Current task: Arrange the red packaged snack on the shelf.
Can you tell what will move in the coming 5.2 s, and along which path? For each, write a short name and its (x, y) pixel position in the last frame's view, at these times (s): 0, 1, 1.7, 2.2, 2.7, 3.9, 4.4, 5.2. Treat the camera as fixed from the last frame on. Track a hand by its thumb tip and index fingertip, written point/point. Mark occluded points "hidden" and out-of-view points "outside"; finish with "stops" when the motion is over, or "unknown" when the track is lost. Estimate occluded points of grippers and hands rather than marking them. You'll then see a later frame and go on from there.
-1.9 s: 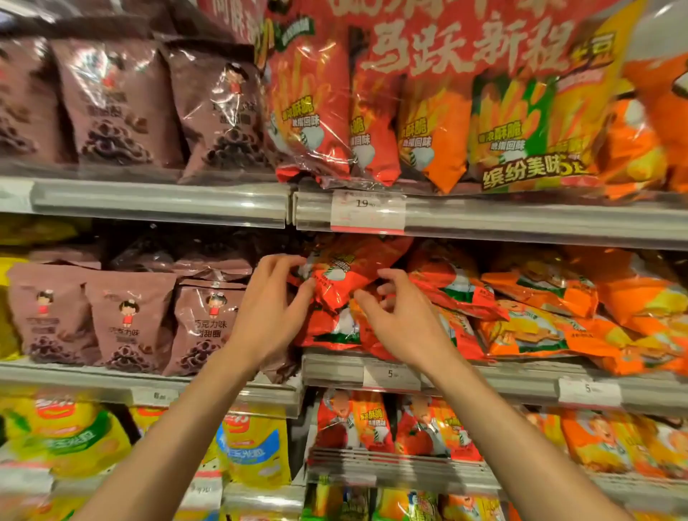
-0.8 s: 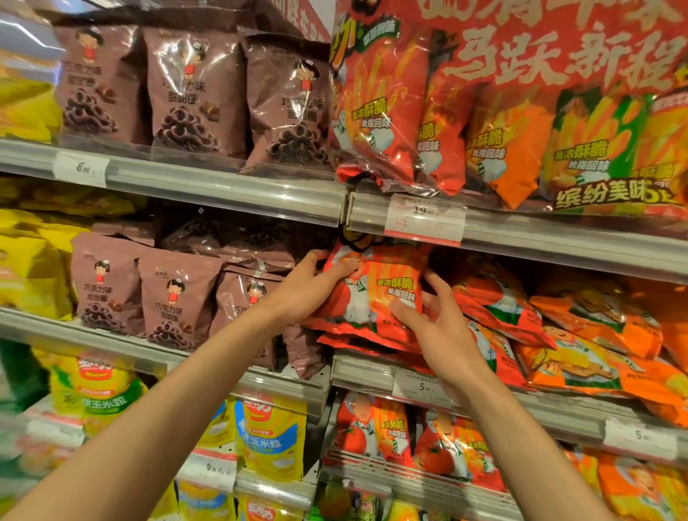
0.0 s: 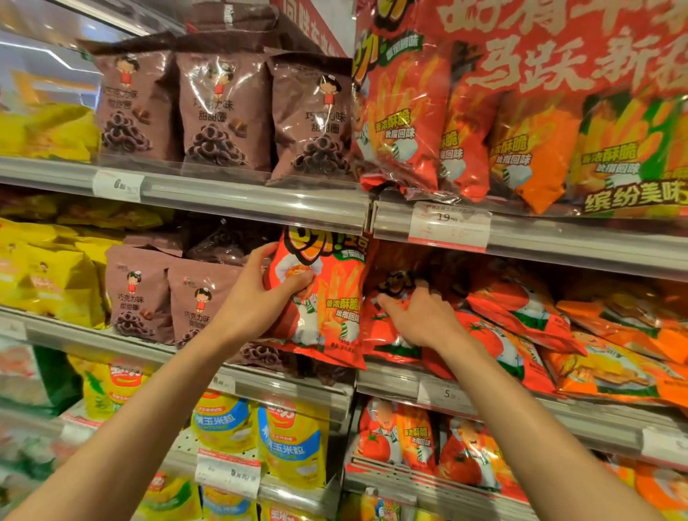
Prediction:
red snack bag: (320, 295) (307, 293) (307, 296) (368, 307) (390, 298) stops
red snack bag: (392, 317) (390, 293) (389, 288) (424, 308) hidden hidden hidden hidden
left hand: (309, 272)/(282, 242) (290, 270)/(270, 238) (294, 281)/(274, 246) (363, 298)/(329, 267) (384, 290)/(353, 260) (407, 355)/(404, 327) (473, 338)/(460, 315) (514, 287)/(479, 269)
right hand: (379, 294)/(417, 292) (378, 289)/(420, 260) (381, 286)/(416, 266) (416, 273)/(421, 261) (406, 291)/(430, 252) (534, 378)/(534, 357) (633, 374)/(629, 361) (597, 332)/(583, 329)

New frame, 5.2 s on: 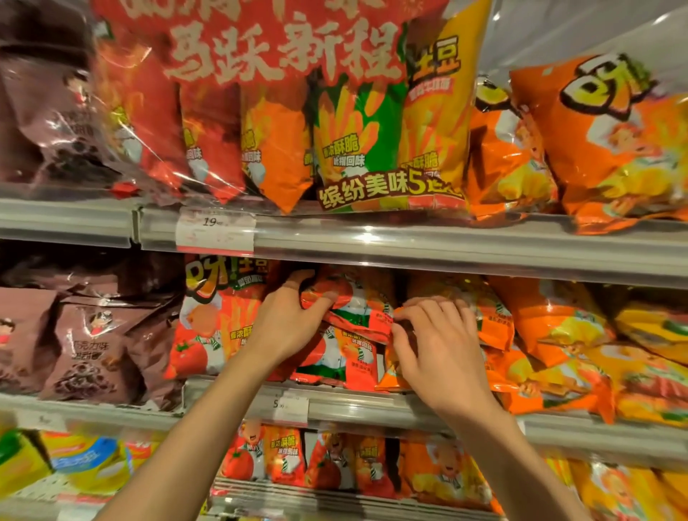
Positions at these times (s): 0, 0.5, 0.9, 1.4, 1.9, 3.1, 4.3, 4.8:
red snack bag: (353, 301) (323, 313) (313, 332) (275, 347) (214, 343) (213, 346) (298, 324) (306, 323)
red snack bag: (335, 357) (335, 357) (332, 349) (327, 341) (323, 333) (330, 306) hidden (368, 330)
left hand: (332, 286)/(310, 269) (300, 306)/(290, 280) (274, 342)/(266, 312) (262, 315)/(249, 285) (187, 318)/(176, 282) (181, 320)/(173, 284) (230, 306)/(229, 279) (233, 342)/(223, 298)
right hand: (398, 325)/(397, 322) (375, 308)/(389, 301) (334, 302)/(374, 282) (285, 330)/(323, 282) (295, 310)/(355, 302) (319, 317)/(366, 287) (312, 281)/(335, 265) (267, 338)/(318, 288)

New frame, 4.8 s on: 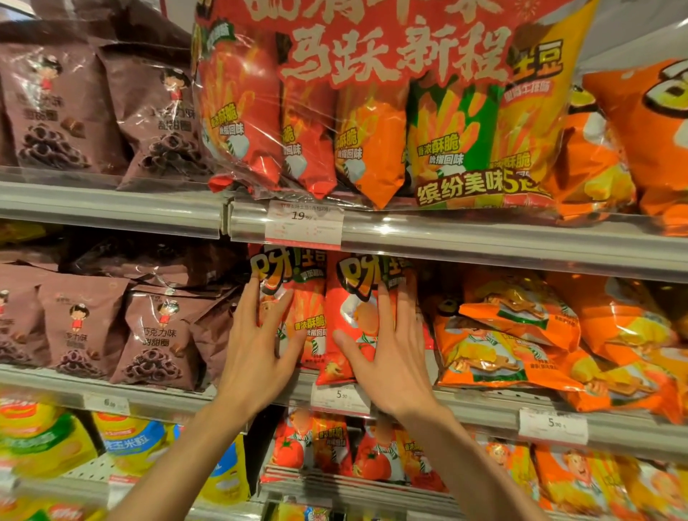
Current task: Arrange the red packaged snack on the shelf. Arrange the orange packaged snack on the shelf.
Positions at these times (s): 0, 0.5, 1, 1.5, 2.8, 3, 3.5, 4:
orange snack bag: (520, 306) (520, 306) (520, 306) (520, 306) (506, 329) (495, 338) (484, 348) (400, 334)
orange snack bag: (497, 357) (497, 357) (497, 357) (497, 357) (497, 357) (493, 353) (485, 346) (478, 340)
left hand: (302, 333)/(290, 290) (285, 330)/(279, 296) (326, 401)/(326, 380) (471, 417)/(457, 394) (507, 333)/(449, 310) (485, 362)/(438, 320) (485, 321)/(431, 293) (395, 308)/(346, 270)
right hand: (342, 330)/(384, 283) (357, 323)/(380, 286) (461, 444)/(461, 429) (612, 453)/(603, 439) (570, 317)/(566, 307) (539, 319)/(545, 295) (518, 334)/(539, 292) (474, 318)/(508, 311)

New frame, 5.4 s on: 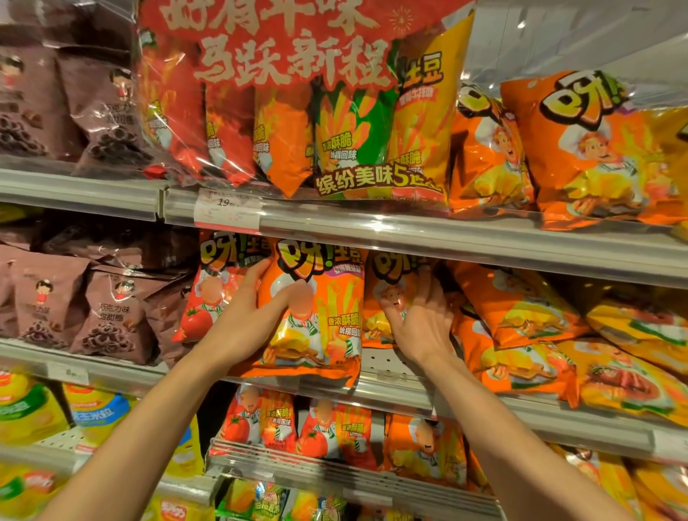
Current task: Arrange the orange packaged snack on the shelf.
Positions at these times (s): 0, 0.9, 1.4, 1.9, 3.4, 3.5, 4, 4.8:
orange snack bag: (310, 309) (335, 315) (409, 314) stops
orange snack bag: (396, 301) (416, 297) hidden hidden hidden hidden hidden hidden
orange snack bag: (518, 304) (518, 304) (518, 304) (518, 304) (518, 307) (523, 305) (525, 309) (472, 334)
orange snack bag: (521, 365) (521, 365) (521, 365) (521, 365) (521, 365) (521, 365) (521, 365) (514, 354)
left hand: (299, 280)/(270, 248) (330, 287)/(296, 253) (401, 305)/(362, 265) (387, 322)/(369, 278) (544, 307)/(483, 282) (554, 306)/(489, 281) (546, 307)/(503, 269) (486, 319)/(433, 270)
right hand: (385, 294)/(429, 270) (421, 281)/(443, 271) (430, 305)/(459, 282) (413, 315)/(450, 280) (594, 349)/(580, 323) (602, 354)/(590, 335) (615, 321)/(611, 314) (506, 317)/(525, 292)

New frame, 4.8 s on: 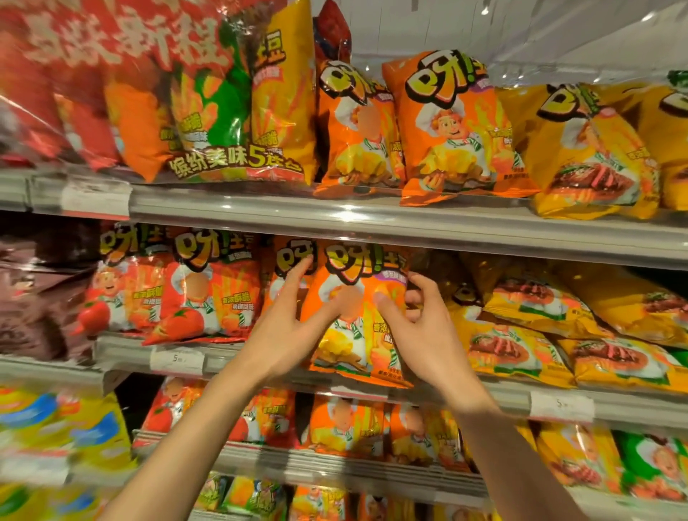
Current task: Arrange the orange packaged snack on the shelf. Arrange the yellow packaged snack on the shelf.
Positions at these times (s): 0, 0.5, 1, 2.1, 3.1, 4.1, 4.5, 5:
orange snack bag: (286, 279) hidden hidden hidden (308, 294) (302, 295) stops
orange snack bag: (360, 312) (309, 304) (302, 304) (305, 305) (385, 300) stops
orange snack bag: (403, 329) (396, 321) (392, 308) (389, 290) hidden hidden hidden hidden
left hand: (344, 294)/(312, 250) (293, 294)/(270, 250) (287, 295)/(262, 250) (292, 295)/(268, 250) (321, 302)/(303, 276) (303, 329)/(298, 301) (369, 383)/(369, 360) (510, 351)/(487, 332)
right hand: (378, 292)/(408, 269) (389, 290)/(428, 288) (384, 300)/(418, 287) (385, 301)/(423, 293) (408, 279)/(431, 273) (396, 334)/(409, 306) (501, 416)/(498, 397) (646, 410)/(627, 393)

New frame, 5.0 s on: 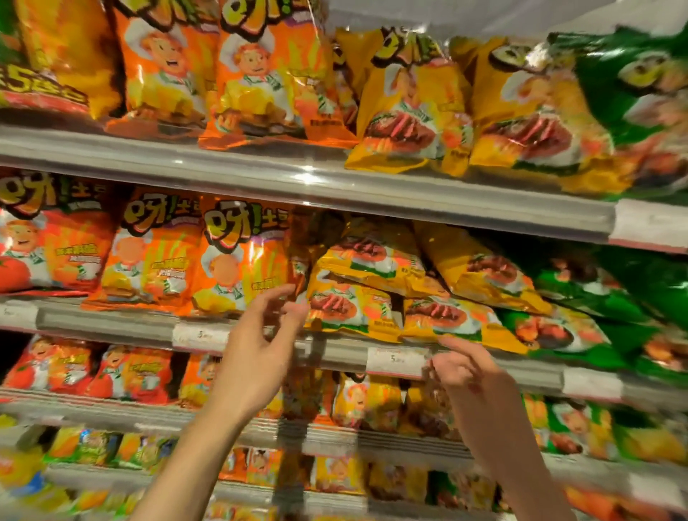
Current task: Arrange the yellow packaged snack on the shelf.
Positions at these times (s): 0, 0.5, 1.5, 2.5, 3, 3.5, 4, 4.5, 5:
yellow snack bag: (374, 258) (380, 256) (327, 291) (223, 279) (223, 279) (233, 279) (249, 284) (337, 268) (342, 271)
yellow snack bag: (346, 306) (346, 306) hidden (340, 280) (335, 264) (345, 263) (350, 256) hidden hidden
left hand: (303, 301)/(299, 284) (368, 248)/(341, 232) (300, 247)/(294, 238) (187, 251)/(180, 220) (190, 247)/(180, 219) (192, 250)/(187, 222) (216, 259)/(205, 226) (319, 259)/(285, 221) (324, 289)/(314, 247)
right hand: (439, 360)/(431, 345) (429, 293)/(435, 277) (355, 286)/(386, 259) (333, 273)/(376, 253) (333, 252)/(371, 241) (328, 275)/(382, 256) (343, 248)/(384, 241) (364, 254)/(389, 244) (370, 268)/(387, 252)

